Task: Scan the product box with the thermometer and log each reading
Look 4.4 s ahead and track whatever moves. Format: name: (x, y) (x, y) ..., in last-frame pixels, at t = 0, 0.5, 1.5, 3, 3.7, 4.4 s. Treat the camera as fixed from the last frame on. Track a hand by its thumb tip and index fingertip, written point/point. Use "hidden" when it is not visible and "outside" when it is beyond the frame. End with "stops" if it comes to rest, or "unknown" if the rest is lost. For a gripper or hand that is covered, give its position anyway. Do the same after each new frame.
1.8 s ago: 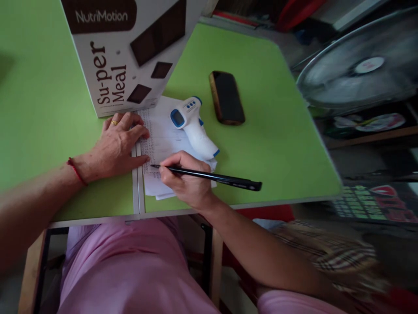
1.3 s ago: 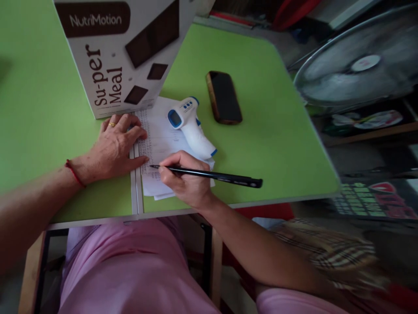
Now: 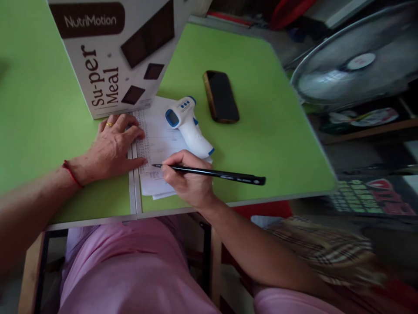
white NutriMotion Super Meal box: (121, 55) (121, 55) (121, 55) (115, 48) (131, 73) (133, 72)
white and blue infrared thermometer: (188, 126) (188, 126) (188, 126) (197, 101) (187, 92) (182, 97)
black pen: (210, 173) (208, 174) (206, 174) (157, 162) stops
left hand: (141, 159)/(142, 139) (142, 159)/(142, 139) (141, 159)/(142, 139) (108, 87)/(83, 55) (115, 90)/(110, 84) (117, 90)/(113, 84)
right hand: (163, 165)/(166, 170) (160, 165)/(164, 170) (160, 165)/(163, 170) (181, 117)/(189, 113) (165, 113)/(149, 103) (169, 110)/(153, 118)

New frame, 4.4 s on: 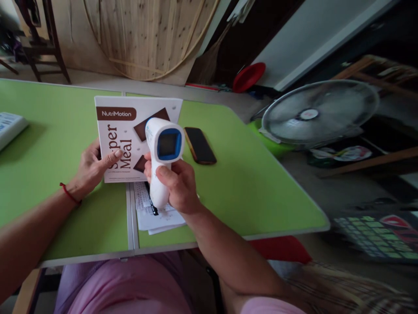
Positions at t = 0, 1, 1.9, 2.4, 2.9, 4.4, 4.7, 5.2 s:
white NutriMotion Super Meal box: (135, 140) (135, 138) (121, 118) (123, 120) (124, 123) (129, 121) stops
white and blue infrared thermometer: (162, 161) (162, 159) (184, 152) (176, 175) stops
black pen: (152, 201) (152, 201) (152, 201) (152, 201) (130, 185) (183, 210) stops
left hand: (125, 152)/(122, 144) (125, 151)/(124, 144) (114, 144)/(106, 128) (118, 148)/(106, 128) (116, 152)/(95, 118) (141, 194)/(141, 176) stops
right hand: (155, 167)/(148, 168) (155, 165)/(148, 168) (171, 161)/(174, 159) (156, 181)/(154, 176) (146, 197)/(129, 185) (154, 205)/(155, 207) (153, 206)/(153, 208) (154, 207)/(154, 211)

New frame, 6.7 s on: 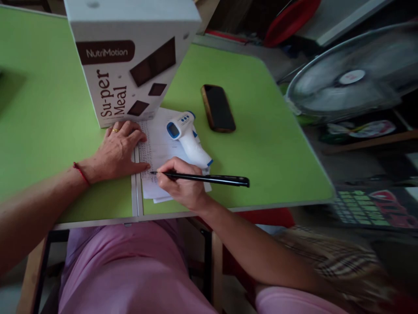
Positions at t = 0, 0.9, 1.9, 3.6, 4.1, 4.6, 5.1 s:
white NutriMotion Super Meal box: (130, 64) (130, 64) (130, 64) hidden (132, 67) (148, 84) (147, 84)
white and blue infrared thermometer: (188, 140) (188, 140) (188, 140) (183, 123) (210, 107) (186, 113) (179, 115)
black pen: (201, 178) (205, 176) (206, 178) (170, 177) stops
right hand: (159, 173)/(162, 178) (163, 172)/(166, 177) (161, 173)/(163, 177) (171, 136)/(159, 128) (194, 120)/(197, 112) (170, 124)/(163, 125) (166, 123)/(158, 126)

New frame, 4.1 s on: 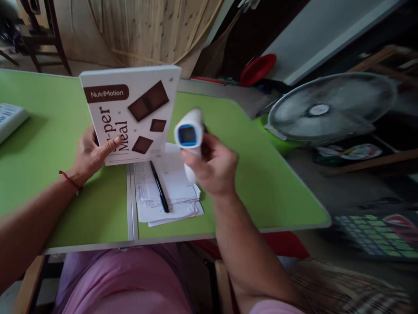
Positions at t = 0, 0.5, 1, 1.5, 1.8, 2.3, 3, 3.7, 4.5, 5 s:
white NutriMotion Super Meal box: (131, 115) (143, 127) (142, 127) (142, 127) (142, 126) (143, 126) (143, 127) (141, 127) (126, 112) (131, 118)
white and blue infrared thermometer: (190, 144) (167, 151) (164, 151) (165, 152) (165, 152) (165, 152) (165, 152) (165, 151) (183, 164) (181, 172)
left hand: (124, 139)/(115, 129) (131, 148)/(124, 138) (129, 146)/(126, 135) (130, 149)/(124, 140) (130, 148)/(125, 138) (130, 149)/(125, 140) (131, 150)/(125, 139) (129, 149)/(123, 136) (120, 141)/(108, 120) (117, 142)/(94, 130)
right hand: (179, 153)/(182, 146) (157, 158)/(154, 158) (155, 157)/(151, 158) (155, 159)/(152, 160) (155, 158)/(151, 160) (155, 159)/(153, 161) (155, 158)/(152, 159) (155, 158)/(154, 159) (176, 172)/(183, 172) (155, 183)/(156, 176)

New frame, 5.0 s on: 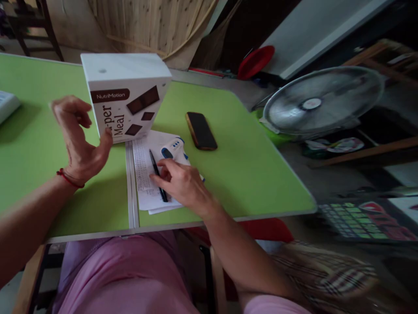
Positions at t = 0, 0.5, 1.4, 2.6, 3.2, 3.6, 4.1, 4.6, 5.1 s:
black pen: (158, 175) (179, 172) (193, 196) (192, 195) (192, 196) (194, 195) (195, 196) (198, 195) (199, 194)
left hand: (118, 128)/(92, 115) (140, 170)/(150, 166) (146, 179)/(146, 176) stops
right hand: (155, 173)/(155, 167) (170, 176)/(175, 165) (158, 189)/(161, 192) (157, 187)/(162, 192) (157, 188)/(161, 193) (159, 187)/(163, 192) (158, 188)/(163, 193) (162, 187)/(166, 191) (163, 187)/(167, 193)

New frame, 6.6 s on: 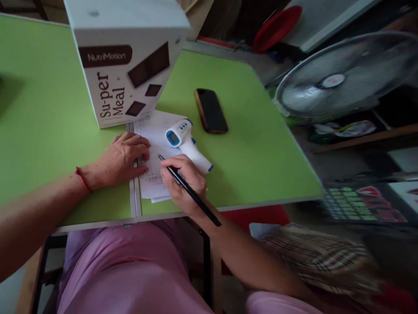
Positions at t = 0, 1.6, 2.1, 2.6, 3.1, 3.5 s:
white and blue infrared thermometer: (187, 145) (183, 142) (189, 124) (147, 165) (214, 108) (213, 105)
black pen: (190, 191) (159, 183) (159, 183) (168, 192) (202, 141) (193, 133)
stack of white paper log sheets: (165, 155) (165, 155) (165, 155) (165, 155) (172, 159) (167, 160)
right hand: (165, 169)/(161, 166) (175, 150)/(189, 149) (176, 143)/(184, 125) (157, 178)/(151, 162) (192, 125)/(202, 125) (189, 121)/(199, 124)

